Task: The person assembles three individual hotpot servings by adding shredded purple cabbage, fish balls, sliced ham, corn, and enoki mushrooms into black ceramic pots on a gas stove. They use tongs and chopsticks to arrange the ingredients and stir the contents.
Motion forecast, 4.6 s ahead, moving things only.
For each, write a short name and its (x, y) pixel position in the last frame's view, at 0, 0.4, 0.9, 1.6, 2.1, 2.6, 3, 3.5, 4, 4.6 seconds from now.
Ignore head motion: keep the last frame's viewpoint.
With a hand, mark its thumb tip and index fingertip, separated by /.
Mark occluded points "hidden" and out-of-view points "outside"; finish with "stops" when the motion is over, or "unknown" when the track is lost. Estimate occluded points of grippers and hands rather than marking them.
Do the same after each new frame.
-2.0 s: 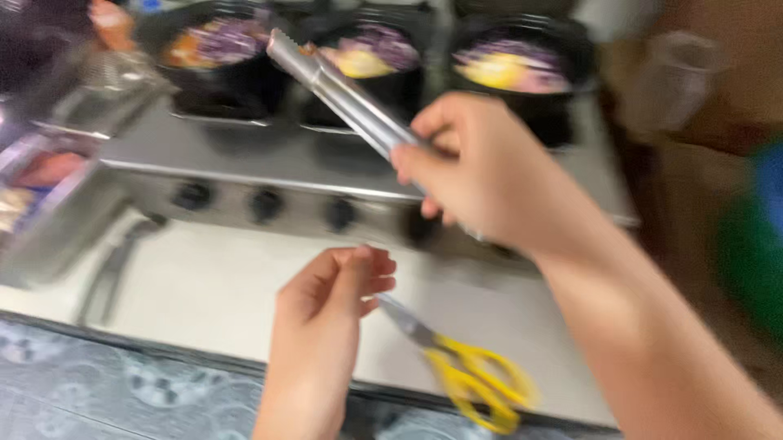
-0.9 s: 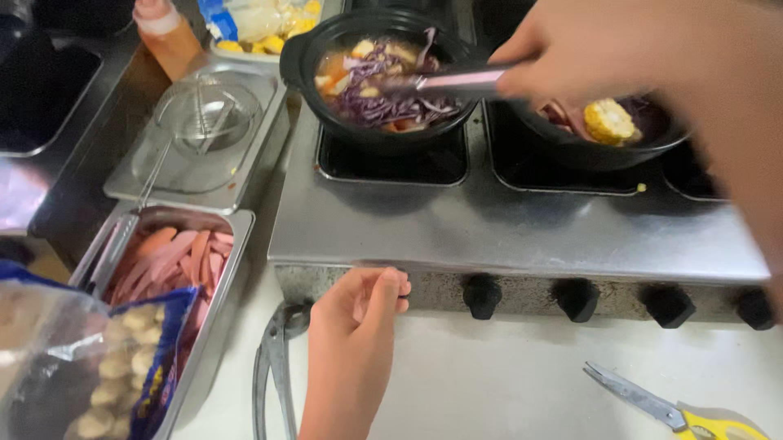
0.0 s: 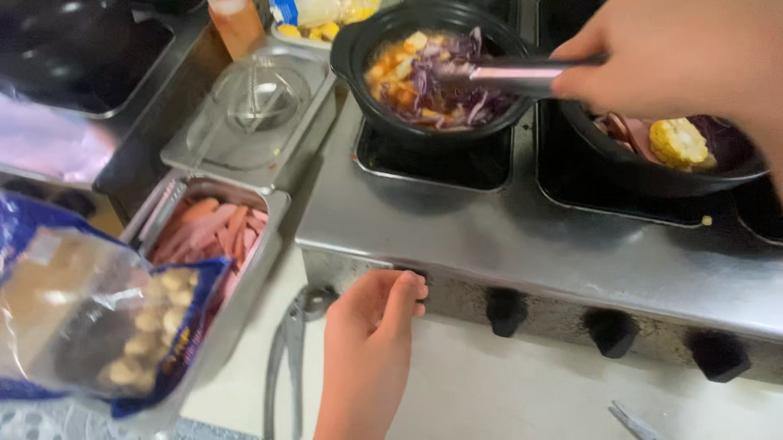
metal tongs: (529, 76) (541, 81) (532, 91) (478, 85) (587, 43) (620, 73) (603, 80) (641, 16) (575, 56) (536, 67)
left hand: (410, 278)/(420, 288) (377, 262)/(387, 276) (364, 255)/(377, 267) (357, 254)/(373, 267) (379, 255)/(389, 276) (373, 261)/(385, 276) (379, 261)/(392, 277) (377, 260)/(389, 275) (367, 257)/(380, 277) (373, 259)/(386, 278)
right hand: (576, 81)/(574, 60) (553, 85)/(558, 86) (557, 94)/(557, 85) (492, 109)/(490, 70) (617, 60)/(623, 36) (644, 68)/(663, 88) (615, 66)/(646, 105) (604, 69)/(625, 84) (578, 81)/(543, 68) (576, 83)/(551, 54)

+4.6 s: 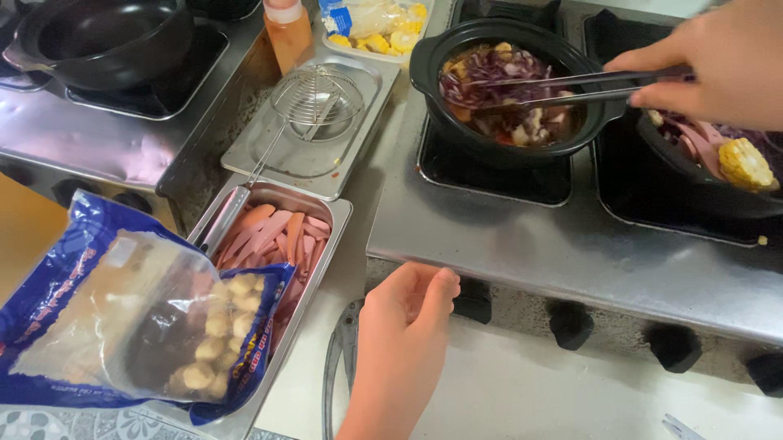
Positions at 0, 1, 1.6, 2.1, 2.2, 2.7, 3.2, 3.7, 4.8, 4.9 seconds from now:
metal tongs: (593, 88) (611, 94) (626, 96) (596, 131) (593, 124) (665, 96) (621, 131) (635, 119) (604, 81) (572, 80)
left hand: (446, 274)/(453, 292) (443, 278)/(447, 288) (466, 274)/(469, 293) (468, 266)/(472, 275) (469, 264)/(473, 275) (460, 252)/(463, 266) (450, 245)/(453, 261) (446, 263)/(452, 273) (442, 270)/(448, 283) (444, 270)/(449, 284)
right hand: (636, 106)/(609, 76) (644, 105)/(608, 89) (657, 127)/(619, 110) (646, 151)/(628, 124) (633, 145)/(620, 114) (701, 105)/(688, 83) (661, 140)/(645, 128) (676, 146)/(666, 115) (646, 106)/(644, 85) (604, 106)/(600, 85)

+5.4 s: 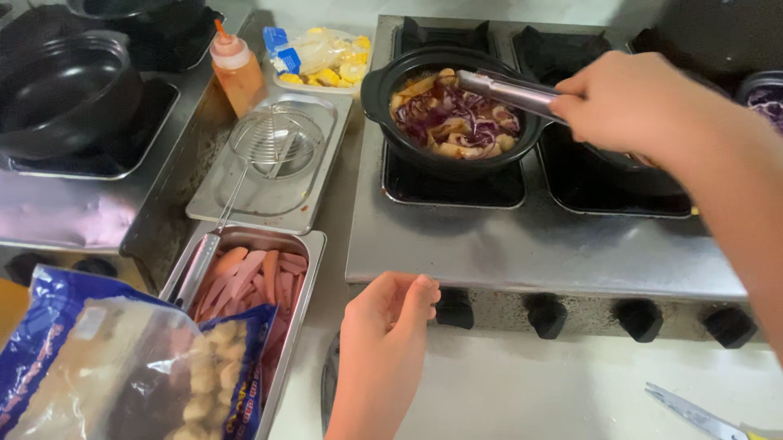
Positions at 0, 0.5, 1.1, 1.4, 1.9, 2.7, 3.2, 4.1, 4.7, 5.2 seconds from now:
metal tongs: (538, 100) (531, 138) (521, 171) (521, 170) (439, 192) (304, 358) stops
left hand: (425, 278)/(432, 290) (423, 277)/(429, 290) (409, 277)/(416, 287) (391, 288)/(398, 299) (302, 336)/(317, 333) (206, 426)/(248, 414) outside outside outside outside
right hand: (557, 110)/(556, 112) (567, 149)/(558, 133) (548, 214)/(555, 175) (548, 219)/(558, 181) (471, 270)/(469, 247) (266, 313)/(277, 267) outside outside outside outside

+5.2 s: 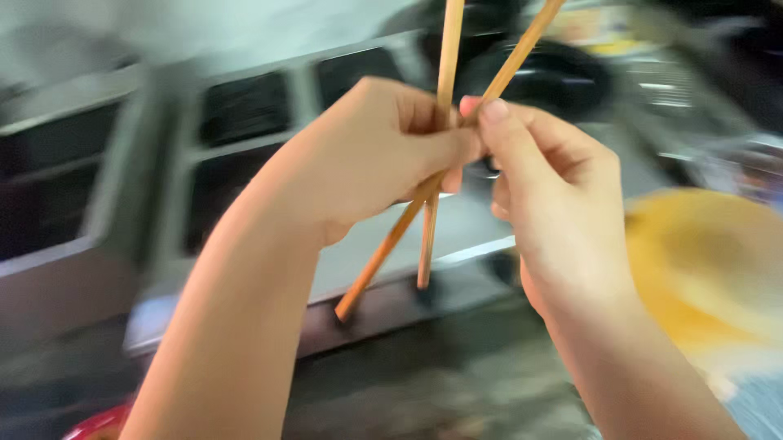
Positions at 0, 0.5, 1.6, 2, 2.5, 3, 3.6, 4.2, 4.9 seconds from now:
pair of wooden chopsticks: (448, 141) hidden outside outside outside outside outside outside outside
left hand: (497, 142)/(465, 181) outside outside outside outside outside outside outside (779, 164)/(778, 180)

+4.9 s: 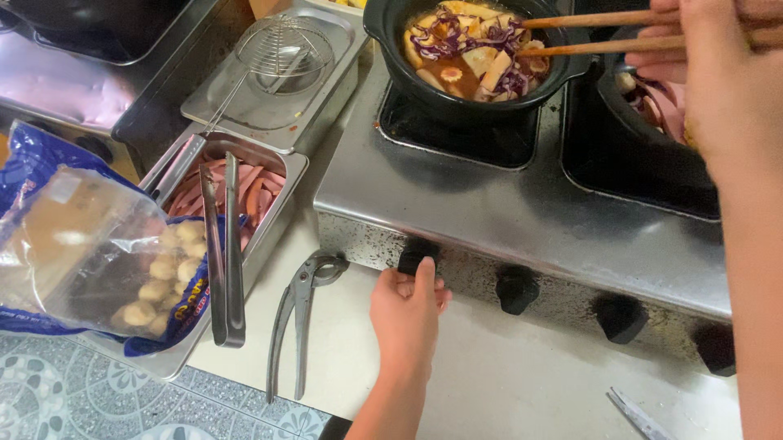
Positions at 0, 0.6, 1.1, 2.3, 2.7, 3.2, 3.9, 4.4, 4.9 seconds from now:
pair of wooden chopsticks: (667, 29) (655, 41) outside (333, 220) (293, 227) (222, 243) (218, 267) stops
left hand: (430, 262)/(427, 279) (434, 261)/(420, 278) (435, 264)/(423, 278) (391, 303)/(401, 307) (305, 277)/(352, 283) (245, 291)/(241, 296) (358, 240)/(361, 259) (548, 338)/(557, 336) (576, 371)/(565, 356)
right hand: (703, 7)/(664, 20) (610, 12)/(595, 23) outside (296, 212)/(310, 199) (289, 233)/(284, 219) (264, 254)/(232, 223) (444, 254)/(458, 200) (770, 266)/outside outside

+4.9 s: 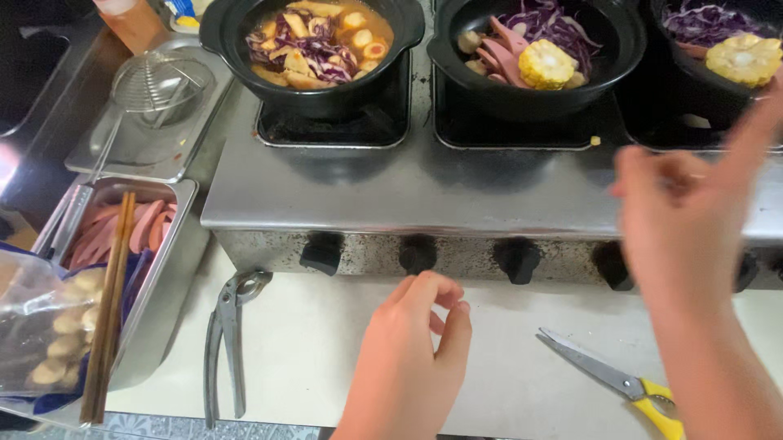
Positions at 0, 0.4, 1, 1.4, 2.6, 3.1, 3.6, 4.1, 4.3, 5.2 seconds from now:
clear and blue enoki bag: outside outside outside outside (167, 111) (415, 345) (458, 334) (413, 342) (432, 312) (434, 325)
bunch of enoki mushrooms: hidden hidden hidden hidden (168, 122) (409, 347) (458, 338) (415, 343) (435, 314) (777, 253)
left hand: (463, 310)/(455, 300) (464, 309)/(451, 303) (154, 58)/(146, 56) (203, 3)/outside (107, 158)/(144, 151) (384, 359)/(384, 335) (406, 329)/(393, 316) (325, 290)/(405, 286) (323, 255)/(393, 235) (373, 314)/(409, 317)
right hand: (634, 170)/(774, 106) (561, 191)/(609, 106) (262, 212)/(253, 189) (145, 18)/(140, 20) (312, 66)/(311, 59) (427, 364)/(424, 314) (478, 371)/(485, 335) (426, 390)/(433, 368) (475, 373)/(486, 369) outside/(780, 314)

